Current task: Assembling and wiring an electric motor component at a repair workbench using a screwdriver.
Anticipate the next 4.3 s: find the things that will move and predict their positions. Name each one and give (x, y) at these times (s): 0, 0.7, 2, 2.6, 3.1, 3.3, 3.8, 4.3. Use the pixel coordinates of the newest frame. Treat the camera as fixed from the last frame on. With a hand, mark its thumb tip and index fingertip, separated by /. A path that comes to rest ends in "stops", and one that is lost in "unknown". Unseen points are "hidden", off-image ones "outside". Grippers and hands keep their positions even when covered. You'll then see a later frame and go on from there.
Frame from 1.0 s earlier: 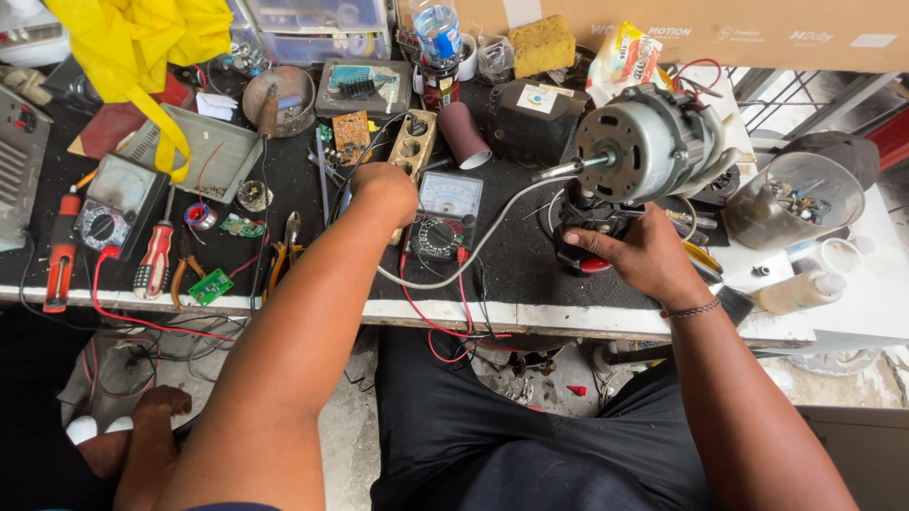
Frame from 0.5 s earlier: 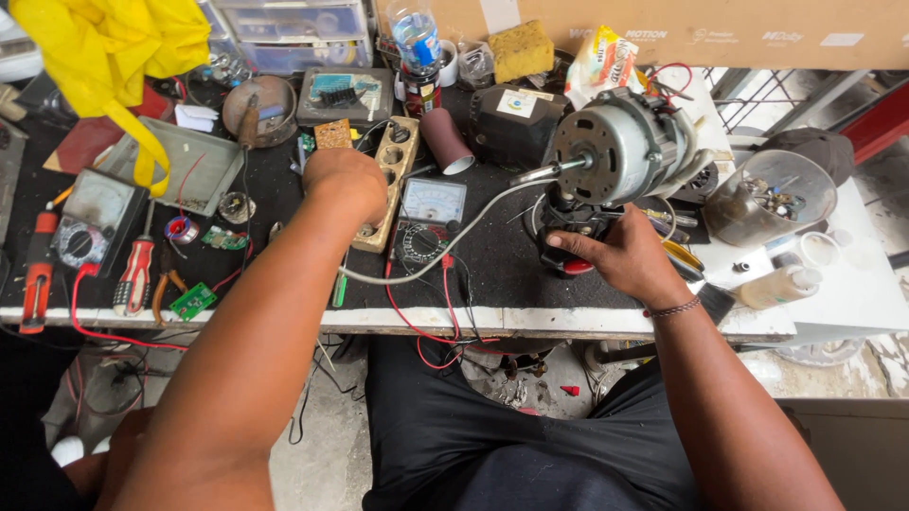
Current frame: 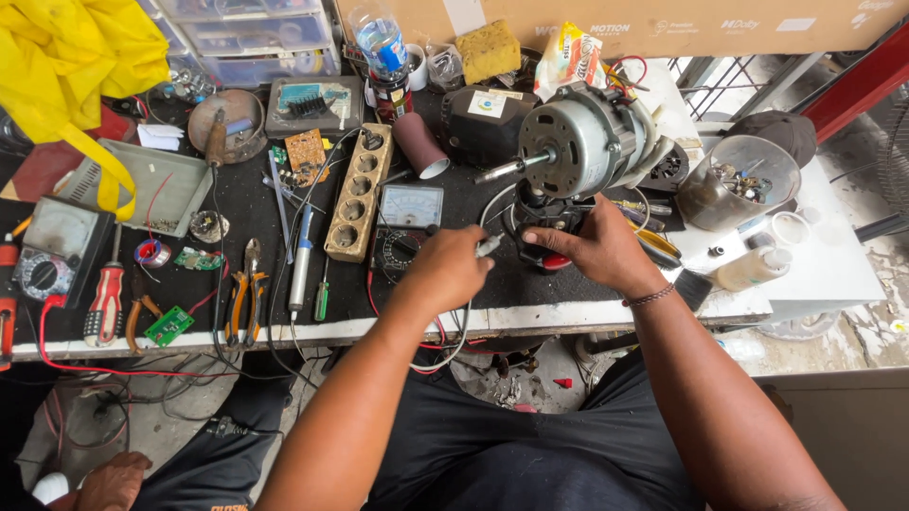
silver electric fan motor with black neck: (572, 153) (578, 153) (556, 170) (523, 180) (580, 200) (602, 208) (589, 224) (565, 248)
grey power cord with plug: (464, 324) (405, 268) stops
left hand: (486, 263)/(483, 244) (538, 265)/(523, 179) (565, 231)/(540, 207) (570, 227)/(545, 218) (601, 301)/(592, 235) (611, 328)/(591, 238) (624, 348)/(589, 282) (606, 336)/(574, 305)
right hand: (524, 240)/(531, 203) (528, 241)/(538, 203) (528, 273)/(579, 203) (513, 267)/(559, 204) (550, 317)/(584, 223) (570, 337)/(583, 260) (569, 394)/(559, 313) (574, 402)/(555, 330)

